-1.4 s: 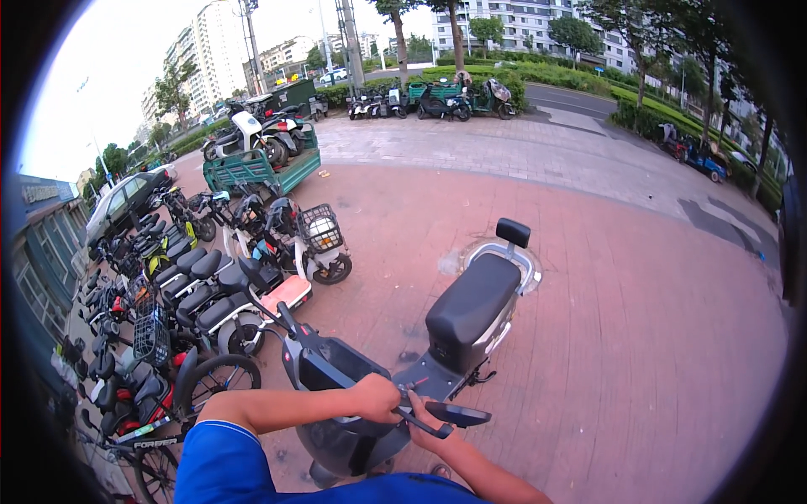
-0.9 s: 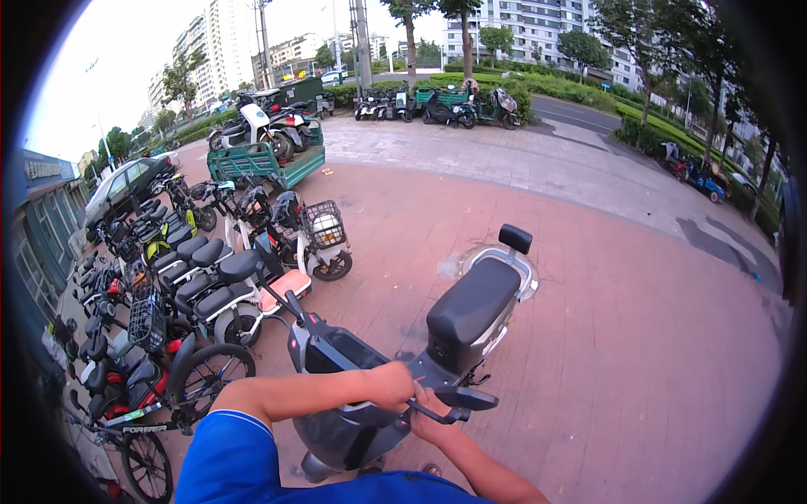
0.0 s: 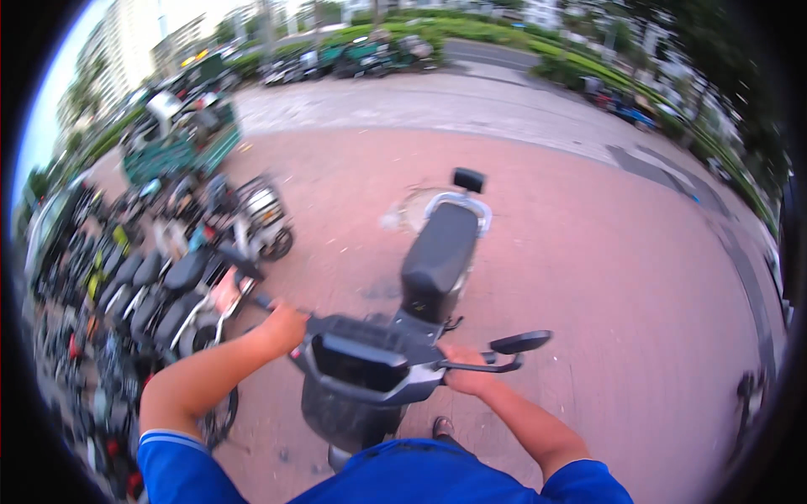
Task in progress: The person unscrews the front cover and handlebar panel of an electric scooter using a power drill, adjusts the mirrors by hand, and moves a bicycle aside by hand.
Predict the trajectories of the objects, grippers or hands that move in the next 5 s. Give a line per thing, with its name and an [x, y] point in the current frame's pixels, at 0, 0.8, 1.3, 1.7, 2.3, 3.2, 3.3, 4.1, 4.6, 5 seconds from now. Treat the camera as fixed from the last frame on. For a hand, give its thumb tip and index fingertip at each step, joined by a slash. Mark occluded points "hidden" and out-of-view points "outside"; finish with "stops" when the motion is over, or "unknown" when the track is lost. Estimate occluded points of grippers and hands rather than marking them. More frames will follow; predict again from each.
gray electric scooter: [388, 343] [384, 348] [378, 343] [362, 343] [365, 354] stops
black mountain bicycle: [170, 460] [170, 460] [170, 460] [170, 460] [170, 460] [170, 460] [170, 460] [147, 469] [151, 467] [151, 454]
left hand: [295, 334]/[292, 332] [282, 329]/[277, 326] [280, 321]/[278, 318] [316, 467]/[314, 463] outside outside outside outside outside outside
right hand: [444, 368]/[438, 343] [443, 361]/[437, 340] [444, 363]/[438, 344] [441, 358]/[435, 337] [462, 406]/[464, 398] outside outside/[230, 500] [159, 447]/[148, 435] [153, 442]/[143, 431] [157, 427]/[147, 414]

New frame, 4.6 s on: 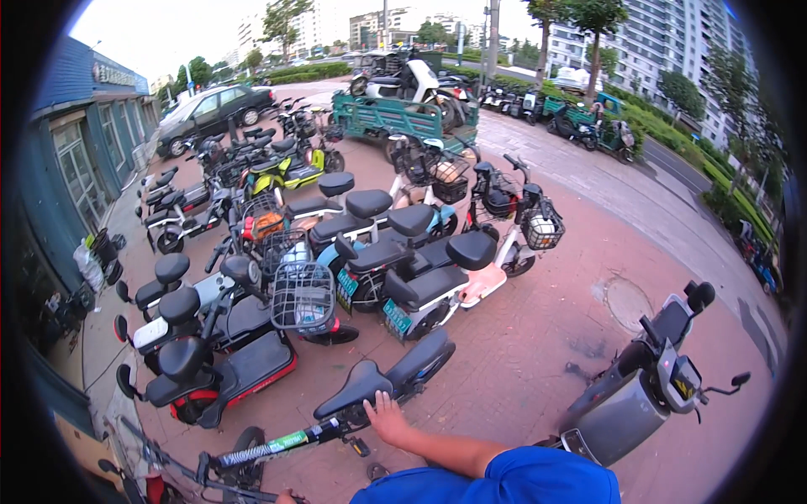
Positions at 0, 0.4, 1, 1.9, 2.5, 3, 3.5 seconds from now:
black mountain bicycle: [315, 433] [325, 419] [376, 391] [378, 379] [378, 379] [378, 379] hidden
left hand: [283, 485]/[288, 486] [282, 491]/[282, 495] [339, 470]/[340, 472] [370, 482]/[375, 485] outside outside outside
right hand: [377, 416]/[368, 397] [392, 398]/[386, 378] [457, 386]/[454, 354] [461, 422]/[461, 403] outside/[378, 496] [235, 488]/[246, 493] unknown

